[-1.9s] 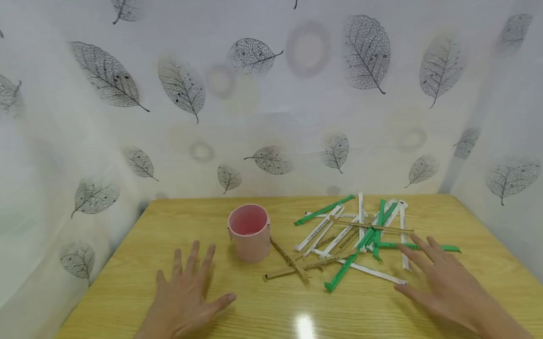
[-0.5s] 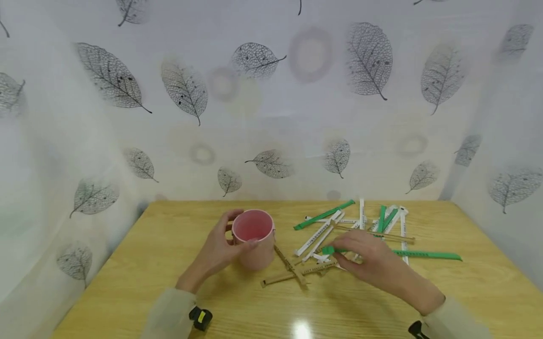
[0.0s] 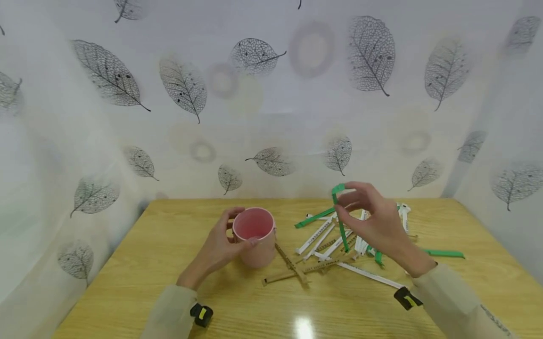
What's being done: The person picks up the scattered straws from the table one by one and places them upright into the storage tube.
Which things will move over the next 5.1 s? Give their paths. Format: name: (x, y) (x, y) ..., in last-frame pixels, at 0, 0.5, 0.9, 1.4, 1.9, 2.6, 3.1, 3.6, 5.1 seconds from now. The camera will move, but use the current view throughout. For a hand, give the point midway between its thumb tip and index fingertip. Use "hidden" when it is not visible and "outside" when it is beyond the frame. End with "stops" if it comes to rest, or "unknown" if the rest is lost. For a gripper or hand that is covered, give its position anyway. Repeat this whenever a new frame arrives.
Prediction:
green wrapped straw: (341, 221) (311, 192) (283, 179) (274, 200) (275, 214) (253, 211) stops
green wrapped straw: (426, 252) (426, 252) (426, 252) (426, 252) (426, 252) (426, 252) (394, 250) (407, 249) (311, 184)
right hand: (339, 198) (311, 169) (287, 152) (273, 177) (274, 199) (363, 232) (380, 252) (379, 256) (311, 157)

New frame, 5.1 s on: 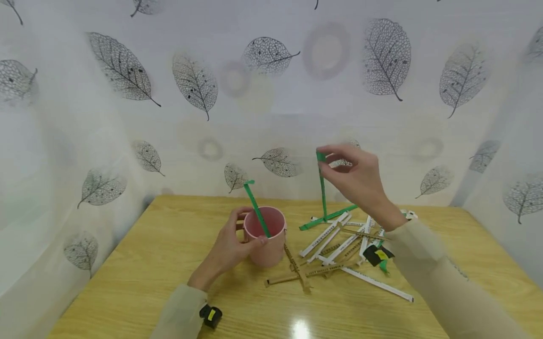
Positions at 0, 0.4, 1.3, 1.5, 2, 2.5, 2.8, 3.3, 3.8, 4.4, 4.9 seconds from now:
green wrapped straw: (323, 187) (297, 179) (282, 208) stops
white wrapped straw: (367, 228) (367, 228) (367, 228) (367, 228) (367, 228) (368, 221) (369, 221) (369, 202) (364, 207) (305, 189) (284, 191)
right hand: (321, 159) (302, 147) (280, 188) (280, 192) (319, 200) (362, 252) (355, 246) (370, 199) (366, 188) (316, 161) (293, 165)

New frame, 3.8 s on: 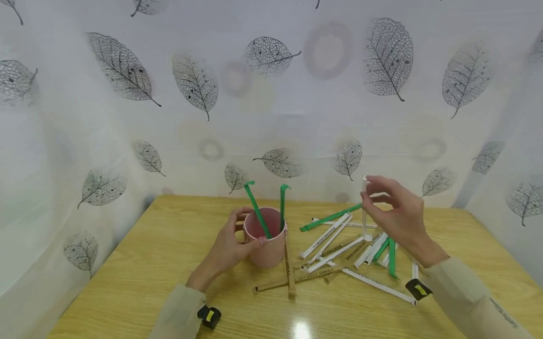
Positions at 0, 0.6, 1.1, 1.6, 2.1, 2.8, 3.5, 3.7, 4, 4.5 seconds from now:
white wrapped straw: (365, 209) (307, 190) (284, 193) (282, 209) (265, 208) stops
white wrapped straw: (337, 253) (337, 253) (337, 253) (337, 253) (337, 253) (320, 266) (354, 244) (337, 245) (336, 231) (339, 227)
right hand: (367, 190) (316, 162) (293, 166) (285, 193) (294, 194) (318, 266) (314, 265) (316, 255) (325, 231) (331, 203)

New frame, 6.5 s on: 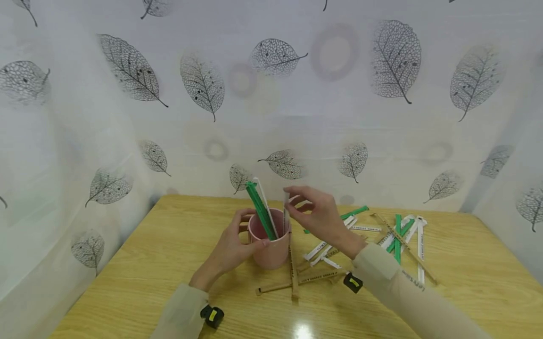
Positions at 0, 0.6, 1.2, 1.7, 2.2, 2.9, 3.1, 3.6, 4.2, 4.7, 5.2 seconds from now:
white wrapped straw: (287, 213) (271, 208) stops
brown wrapped straw: (294, 266) (294, 266) (292, 262) (307, 248) (321, 226) (325, 203) (320, 194) (296, 183) (287, 204) (287, 211) (275, 207)
right hand: (285, 199) (295, 254) (296, 289) (306, 276) (329, 225) (332, 188) (326, 170) (302, 154) (286, 181) (286, 195) (305, 204)

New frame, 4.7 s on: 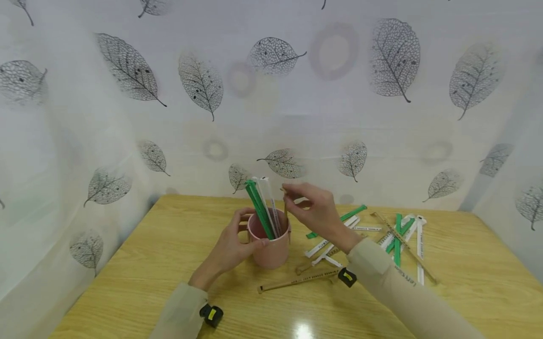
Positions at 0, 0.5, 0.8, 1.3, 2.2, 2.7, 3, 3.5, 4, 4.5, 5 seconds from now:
brown wrapped straw: (286, 211) (274, 206) stops
white wrapped straw: (334, 263) (334, 263) (334, 263) (371, 285) (381, 257) (370, 235) (355, 223) (321, 193) (293, 186) (287, 204) (283, 209)
right hand: (285, 194) (304, 204) (326, 248) (331, 263) (346, 225) (353, 195) (350, 184) (330, 156) (302, 155) (287, 183) (288, 194)

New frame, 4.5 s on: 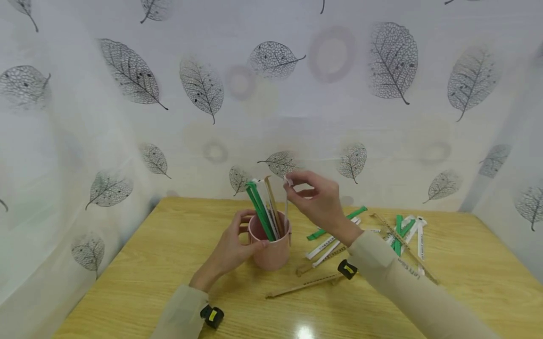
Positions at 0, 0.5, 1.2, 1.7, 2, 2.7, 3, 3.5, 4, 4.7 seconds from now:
white wrapped straw: (331, 249) (331, 249) (331, 249) (324, 258) (324, 259) (347, 228) (343, 212) (329, 199) (303, 184) (288, 195)
right hand: (287, 184) (288, 196) (320, 251) (320, 262) (321, 262) (328, 224) (330, 206) (324, 181) (307, 154) (288, 172)

